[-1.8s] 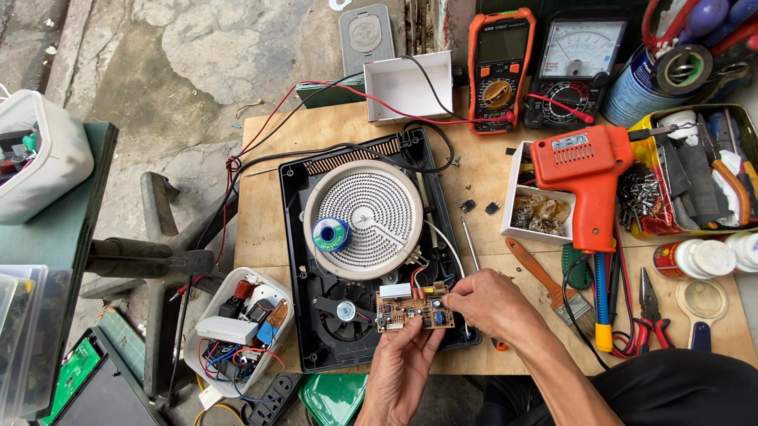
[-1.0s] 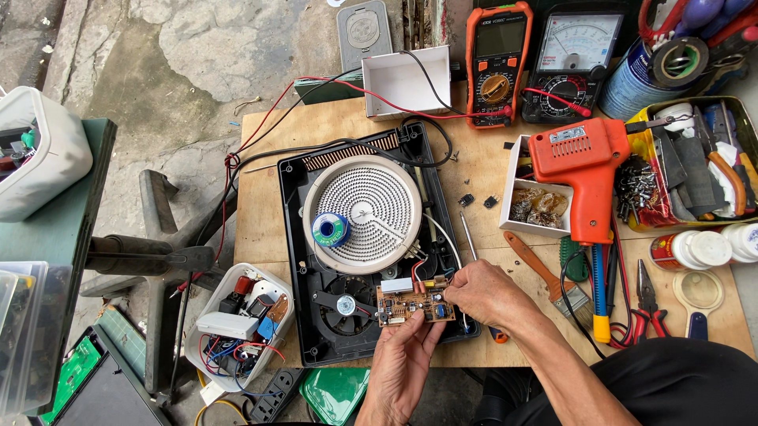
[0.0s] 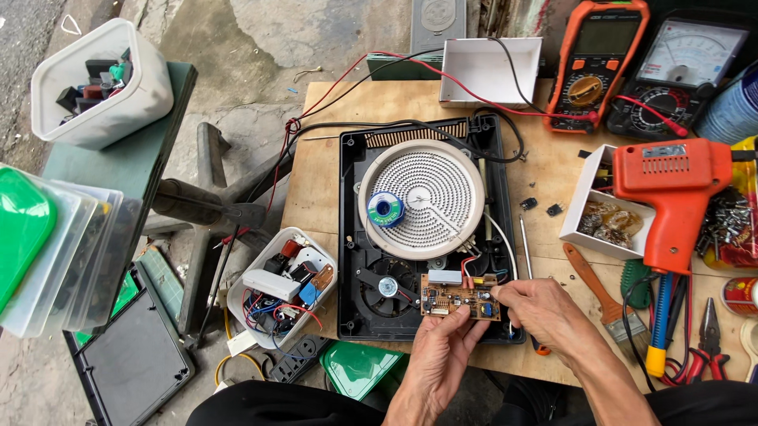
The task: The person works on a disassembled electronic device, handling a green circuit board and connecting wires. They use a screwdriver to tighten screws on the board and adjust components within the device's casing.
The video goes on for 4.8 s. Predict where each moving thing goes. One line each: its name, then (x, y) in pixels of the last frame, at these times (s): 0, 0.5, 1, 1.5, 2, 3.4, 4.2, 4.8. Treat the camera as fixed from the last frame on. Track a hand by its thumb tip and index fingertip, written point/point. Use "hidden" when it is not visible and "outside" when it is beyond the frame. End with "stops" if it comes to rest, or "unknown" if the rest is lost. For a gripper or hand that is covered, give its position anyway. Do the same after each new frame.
brown and green circuit board: (459, 297) (459, 297) (459, 298) (458, 299) (458, 301) (511, 306) (507, 302) (503, 301)
left hand: (467, 305)/(471, 293) (466, 306)/(470, 292) (461, 315)/(464, 302) (402, 297)/(463, 284) (424, 300)/(457, 282) (518, 331)/(487, 284) (511, 330)/(491, 276) (510, 332)/(494, 278)
right hand: (493, 286)/(513, 319) (488, 289)/(492, 311) (490, 287)/(493, 311) (489, 288)/(494, 313) (484, 315)/(477, 295) (534, 285)/(528, 294) (523, 291)/(525, 298) (537, 292)/(530, 290)

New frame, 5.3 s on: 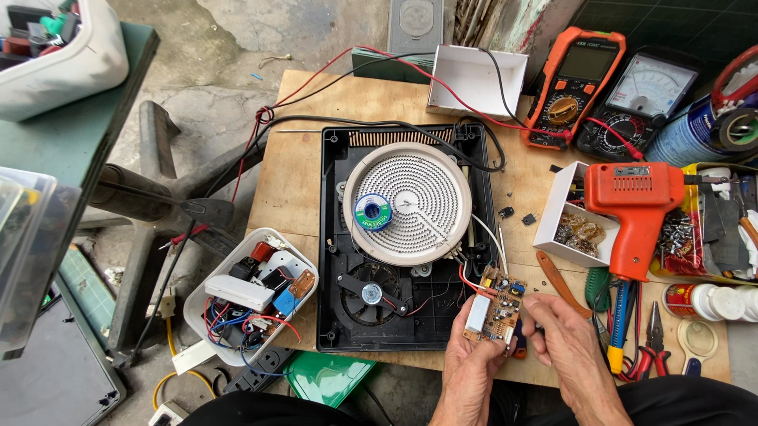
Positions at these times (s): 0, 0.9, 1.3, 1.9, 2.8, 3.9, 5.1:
brown and green circuit board: (495, 308) (457, 316) stops
small black electronic component: hidden hidden (388, 371) (282, 361) (262, 362) hidden hidden
left hand: (503, 343)/(479, 294) (435, 381)/(430, 338) (383, 400)/(389, 373) (281, 372)/(276, 354) (260, 376)/(259, 341) (239, 391)/(267, 328) (409, 358)/(390, 338)
right hand: (530, 300)/(520, 301) (477, 336)/(469, 330) (400, 349)/(393, 347) (443, 209)/(452, 192) (448, 227)/(452, 211) (503, 246)/(507, 228) (530, 281)/(539, 270)

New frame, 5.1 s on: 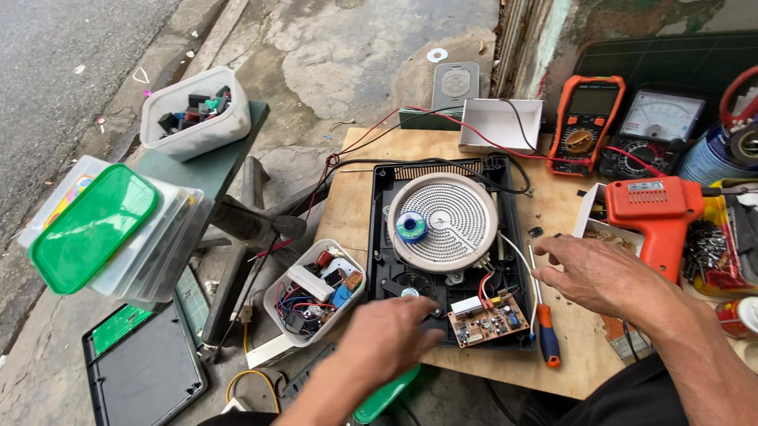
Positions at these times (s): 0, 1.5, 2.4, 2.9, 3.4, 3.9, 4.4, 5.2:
brown and green circuit board: (488, 321) (468, 281) (465, 281) (465, 285) (467, 287) (468, 288) (470, 292) (489, 322)
left hand: (436, 334)/(421, 320) (453, 264)/(452, 288) (441, 263)/(444, 284) (440, 268)/(453, 291) (442, 274)/(458, 292) (443, 280)/(456, 291) (448, 282)/(461, 294) (474, 348)/(474, 296)
right hand: (540, 273)/(550, 267) (497, 315)/(502, 318) (384, 422)/(397, 423) (409, 411)/(417, 406) (423, 421)/(426, 422) (424, 425)/(425, 423) outside/(424, 423) (440, 425)/(455, 407)

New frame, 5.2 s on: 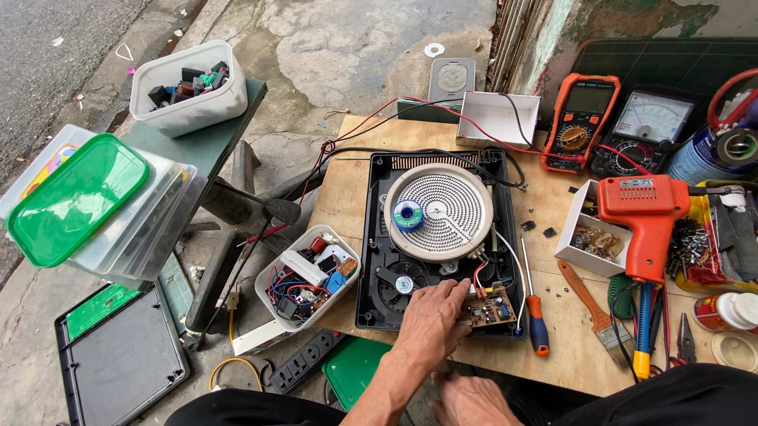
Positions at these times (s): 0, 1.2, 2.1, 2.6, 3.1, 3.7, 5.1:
brown and green circuit board: (482, 306) (498, 287) (498, 287) (498, 287) (476, 300) (464, 302) (457, 306)
left hand: (466, 332)/(468, 282) (480, 267)/(477, 263) (483, 265)/(480, 262) (442, 278)/(441, 265) (450, 319)/(434, 305) (477, 337)/(475, 330) (420, 324)/(443, 312)
right hand: (429, 407)/(444, 391) (493, 261)/(486, 264) (495, 256)/(485, 258) (510, 262)/(502, 261) (501, 310)/(504, 314) (500, 312)/(500, 329) (462, 298)/(455, 284)

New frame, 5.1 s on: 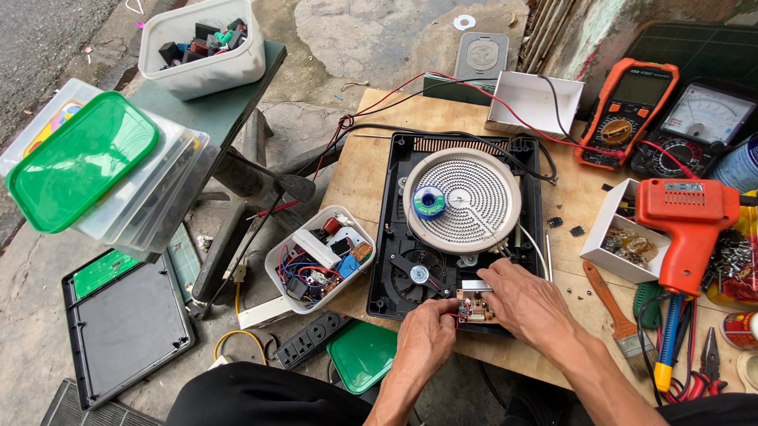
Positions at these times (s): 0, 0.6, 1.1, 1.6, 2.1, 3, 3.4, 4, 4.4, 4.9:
brown and green circuit board: (487, 304) (478, 303) (473, 297) (478, 298) (476, 293) (505, 299) (516, 298) (518, 299) (513, 299) (513, 293)
white sleeved cable: (539, 253) (539, 253) (539, 253) (539, 253) (539, 253) (546, 270) (551, 269) (550, 268) stops
thin red and black fan wire with plug: (450, 298) (435, 314) (431, 305) (438, 302) (442, 301) hidden hidden hidden hidden hidden
left hand: (443, 318)/(468, 308) (431, 350)/(454, 350) (441, 323)/(446, 316) (464, 317)/(460, 313) (478, 328)/(459, 303) (484, 316)/(473, 288) (500, 317)/(503, 286) (492, 311)/(507, 271) (491, 312)/(500, 277) (497, 307)/(497, 266)
right hand: (489, 295)/(483, 279) (485, 297)/(483, 287) (481, 285)/(482, 285) (493, 293)/(484, 288) (490, 288)/(482, 281) (539, 321)/(548, 323) (553, 324)/(551, 324) (559, 323)/(555, 323) (565, 322)/(560, 319) (568, 319)/(561, 320)

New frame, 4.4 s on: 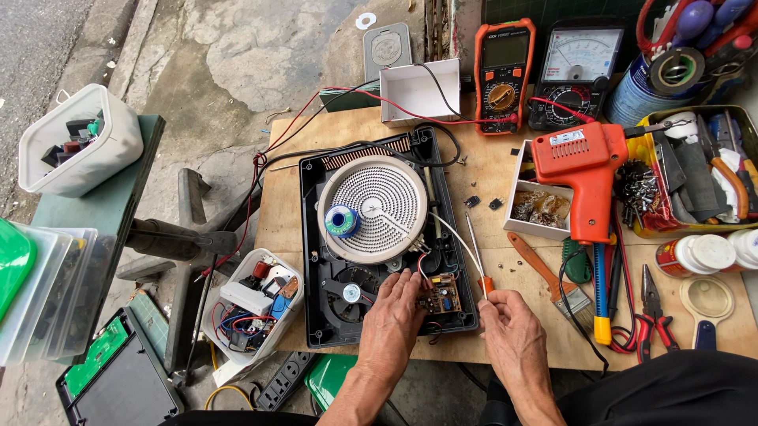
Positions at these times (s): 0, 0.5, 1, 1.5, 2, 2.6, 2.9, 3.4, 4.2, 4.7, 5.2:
screwdriver with orange and blue handle: (484, 276) (484, 276) (484, 276) (484, 276) (484, 276) (484, 276) (484, 276) (484, 276) (487, 274) (599, 374) (565, 383)
small screw: hidden hidden hidden hidden hidden hidden hidden (477, 319) (415, 299) (439, 341) (425, 357)
left hand: (422, 312)/(419, 276) (419, 307)/(409, 268) (414, 307)/(410, 271) (424, 305)/(419, 273) (427, 308)/(423, 273) (423, 307)/(418, 275) (423, 310)/(417, 276) (465, 335)/(475, 321) (408, 306)/(413, 299) (434, 349)/(441, 345) (418, 350)/(427, 354)
right hand: (483, 305)/(482, 301) (489, 300)/(485, 301) (487, 292)/(485, 294) (484, 292)/(482, 293) (476, 303)/(477, 295) (521, 285)/(521, 272) (513, 272)/(513, 271) (483, 329)/(474, 322) (487, 314)/(503, 295) (657, 412)/(636, 375) (641, 415)/(621, 379)

